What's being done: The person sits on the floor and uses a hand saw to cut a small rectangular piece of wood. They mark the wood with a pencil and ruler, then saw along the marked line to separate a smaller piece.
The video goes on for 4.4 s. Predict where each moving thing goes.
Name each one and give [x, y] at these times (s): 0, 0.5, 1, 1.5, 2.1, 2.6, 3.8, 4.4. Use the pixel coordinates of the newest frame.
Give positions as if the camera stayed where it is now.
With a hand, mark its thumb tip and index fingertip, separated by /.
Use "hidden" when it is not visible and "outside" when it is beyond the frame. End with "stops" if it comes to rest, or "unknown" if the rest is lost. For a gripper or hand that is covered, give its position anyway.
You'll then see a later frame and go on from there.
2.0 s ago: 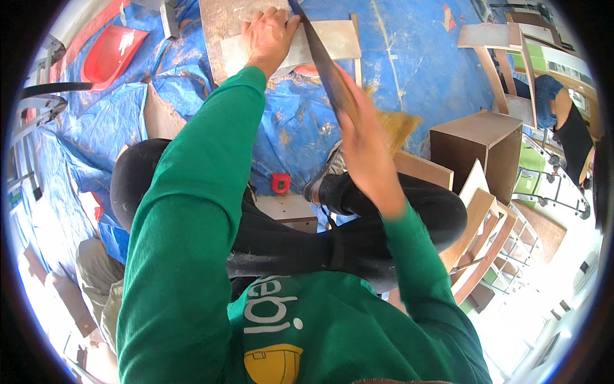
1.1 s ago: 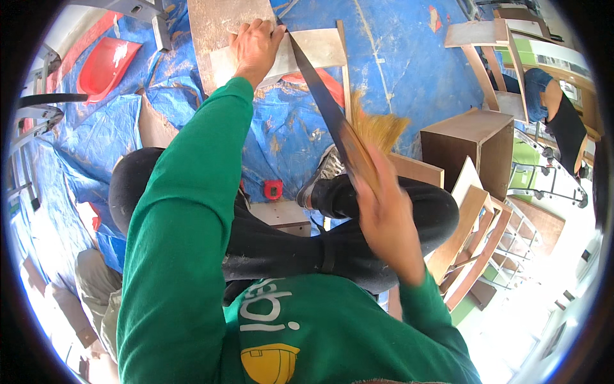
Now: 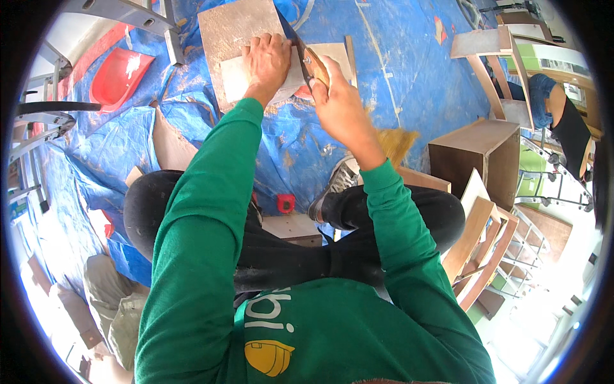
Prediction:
hand saw with wooden handle: [305, 58] [310, 72] [304, 57] [347, 151] [343, 143] [348, 153] stops
right hand: [316, 81]/[326, 57] [318, 106]/[326, 78] [316, 87]/[322, 60] [372, 201]/[380, 163] [360, 183]/[367, 146] [374, 207]/[381, 169] [371, 205]/[380, 167] [374, 210]/[383, 172]

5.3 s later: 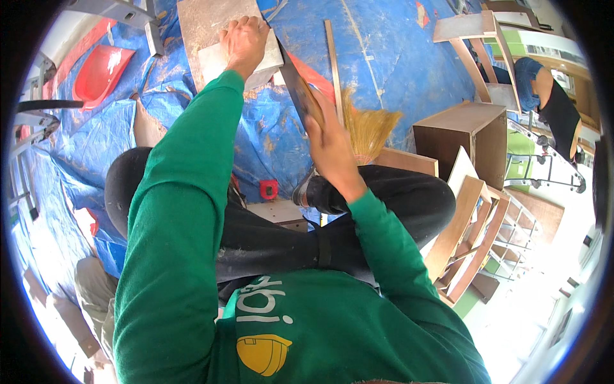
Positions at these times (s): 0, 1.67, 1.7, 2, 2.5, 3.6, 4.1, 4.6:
hand saw with wooden handle: [297, 88] [418, 56] [414, 56] [395, 67] [392, 57] [384, 55] stops
white rectangular plywood piece: hidden [161, 110] [146, 112] [119, 239] [188, 289] [218, 289] [215, 291] [199, 280]
left hand: [266, 25]/[256, 27] [150, 119]/[138, 100] [134, 129]/[122, 114] [116, 254]/[118, 253] [172, 288]/[171, 286] [212, 288]/[201, 281] [193, 281]/[193, 279] [168, 275]/[171, 269]
right hand: [312, 120]/[317, 92] [472, 111]/[459, 98] [468, 111]/[455, 97] [460, 111]/[452, 102] [450, 84]/[442, 81] [442, 73]/[433, 77] [445, 81]/[440, 90] [445, 81]/[438, 85]

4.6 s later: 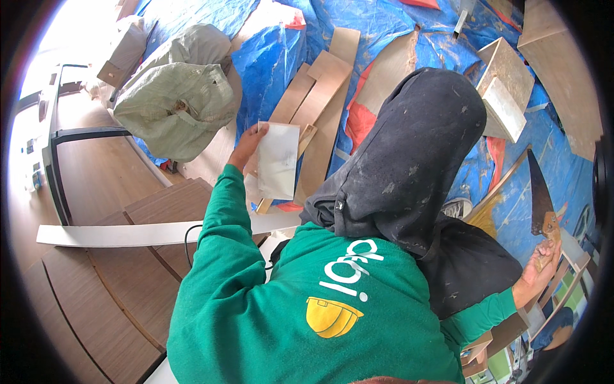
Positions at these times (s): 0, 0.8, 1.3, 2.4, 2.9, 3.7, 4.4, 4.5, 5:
hand saw with wooden handle: [542, 202] [537, 199] [536, 203] [549, 227] [502, 212] [495, 205] stops
white rectangular plywood piece: [277, 160] [285, 148] [311, 146] hidden hidden [303, 150] outside outside [543, 80]
left hand: [266, 125]/[271, 127] [281, 114]/[274, 113] [315, 119]/[304, 111] [528, 328]/[548, 312] [491, 243]/[506, 233] [305, 124]/[286, 101] [358, 7]/outside outside [549, 90]/[542, 65]
right hand: [558, 243]/[553, 243] [554, 245]/[549, 243] [549, 247]/[546, 242] [534, 305]/[541, 294] [455, 251]/[466, 243] [451, 233]/[455, 228] [573, 267]/[586, 222] unknown

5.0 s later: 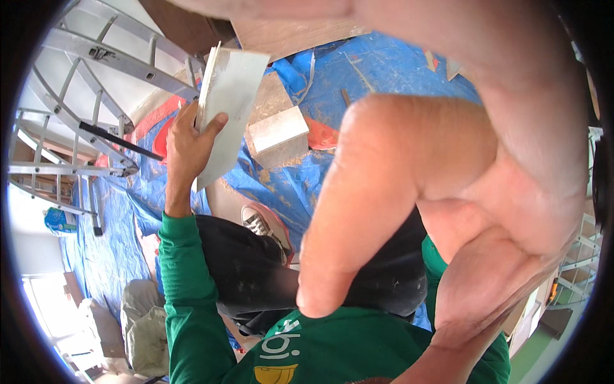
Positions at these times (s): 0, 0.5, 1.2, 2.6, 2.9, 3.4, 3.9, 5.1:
white rectangular plywood piece: [228, 110] [242, 108] [242, 99] hidden [241, 90] [243, 115] [235, 114] [238, 112]
left hand: [234, 108]/[219, 101] [238, 109]/[217, 109] [210, 109]/[203, 94] [229, 100]/[230, 96] [209, 103]/[218, 96] [215, 92]/[230, 99] [203, 93]/[220, 96] [200, 91]/[220, 90]
right hand: outside/[294, 67] [542, 313]/[431, 26] [394, 63]/[418, 48] [460, 81]/[452, 89] [454, 77]/[448, 79] [480, 82]/[466, 78] [479, 81]/[463, 72] [472, 80]/[453, 69]

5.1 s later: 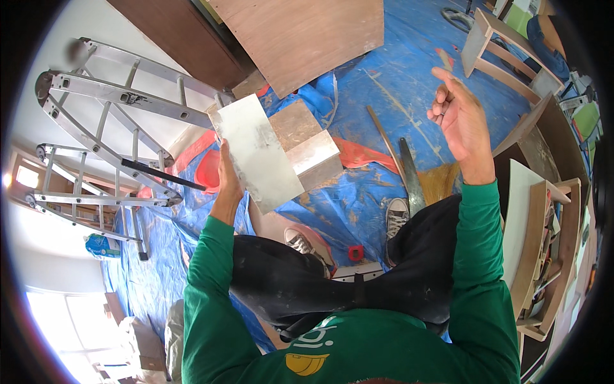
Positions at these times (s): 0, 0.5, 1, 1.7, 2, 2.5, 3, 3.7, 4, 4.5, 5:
hand saw with wooden handle: [411, 178] [411, 178] [411, 178] [411, 178] [411, 178] [411, 178] [411, 178] [411, 178] [411, 178] [424, 207] [417, 209]
white rectangular plywood piece: [259, 154] [258, 154] [261, 155] [286, 168] [298, 174] [307, 193] [336, 202] [303, 161] [305, 163] [315, 160] [318, 164]
left hand: [222, 140]/[240, 136] [222, 142]/[238, 135] [225, 141]/[243, 135] [261, 140]/[275, 146] [274, 146]/[283, 151] [303, 161]/[306, 168] [316, 178]/[322, 176] [274, 146]/[281, 149] [277, 151]/[275, 163] [296, 167]/[282, 172] [296, 182]/[292, 185]
right hand: [450, 77]/[433, 72] [448, 77]/[430, 72] [438, 78]/[421, 75] [396, 100]/[393, 96] [367, 128]/[378, 109] [346, 163]/[350, 151] [342, 145]/[348, 136] [448, 230]/[455, 226] [417, 261]/[428, 254] [414, 257]/[422, 252] [420, 261]/[423, 254]

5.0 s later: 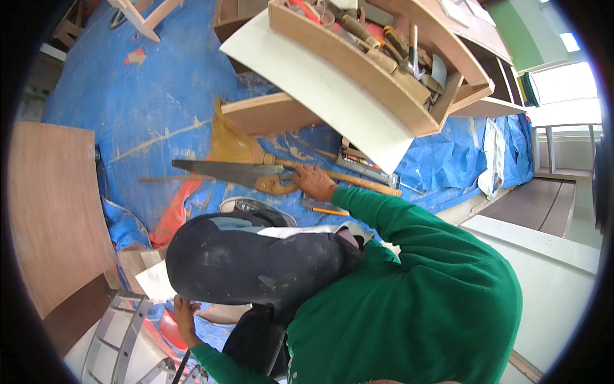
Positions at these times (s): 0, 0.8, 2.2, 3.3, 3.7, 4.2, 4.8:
hand saw with wooden handle: [245, 174] [242, 157] [173, 162] [170, 336] stops
long thin wooden strip: [187, 179] [187, 179] [187, 179] [199, 163] [112, 173] [125, 241] [52, 209]
yellow pencil: [329, 211] [318, 209] [230, 132] [236, 155] [138, 172] [143, 268] [104, 243]
left hand: [183, 290]/[187, 292] [188, 317]/[191, 318] [171, 299]/[158, 297] [156, 302]/[141, 289] [101, 273]/[107, 250] [109, 303]/[101, 294] [90, 337]/[78, 330]
right hand: [305, 186]/[298, 179] [323, 211]/[322, 206] [235, 140]/[236, 132] [242, 163]/[254, 163] [170, 152]/[183, 157] [166, 239]/[178, 241] [85, 178]/[94, 195]

